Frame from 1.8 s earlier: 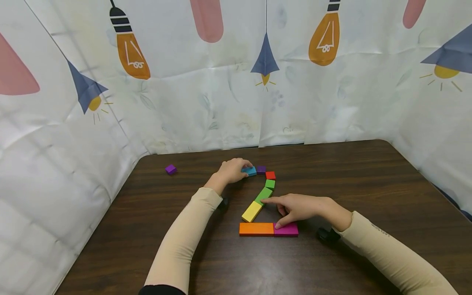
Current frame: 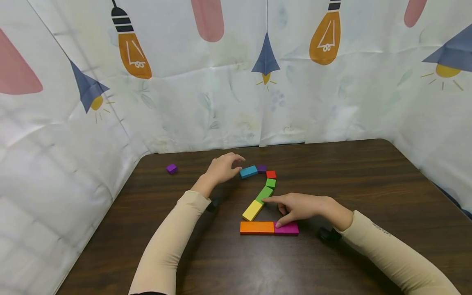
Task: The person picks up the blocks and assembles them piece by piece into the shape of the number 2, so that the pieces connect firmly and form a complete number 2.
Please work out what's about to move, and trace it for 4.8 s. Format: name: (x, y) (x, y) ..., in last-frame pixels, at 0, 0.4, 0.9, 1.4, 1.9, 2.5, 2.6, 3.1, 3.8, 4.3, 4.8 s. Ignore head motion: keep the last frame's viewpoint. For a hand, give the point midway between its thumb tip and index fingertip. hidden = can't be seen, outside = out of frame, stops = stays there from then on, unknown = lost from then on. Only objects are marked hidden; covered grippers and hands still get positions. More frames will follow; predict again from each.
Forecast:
bright purple cube block: (172, 169) (172, 169) (172, 169) (172, 169) (172, 169) (172, 169) (172, 169) (172, 168) (171, 166) (178, 159) (190, 156)
left hand: (236, 166) (225, 163) (204, 161) (178, 160) (164, 161) (158, 162) (157, 163) (160, 168) (160, 165) (168, 157) (180, 155)

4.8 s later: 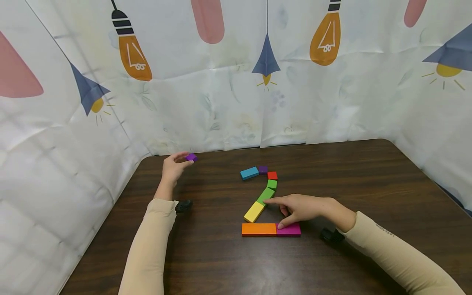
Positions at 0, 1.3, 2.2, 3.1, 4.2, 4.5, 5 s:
bright purple cube block: (191, 157) (210, 161) (224, 166) (232, 173) (236, 178) stops
left hand: (181, 157) (202, 162) (217, 166) (225, 174) (229, 180) stops

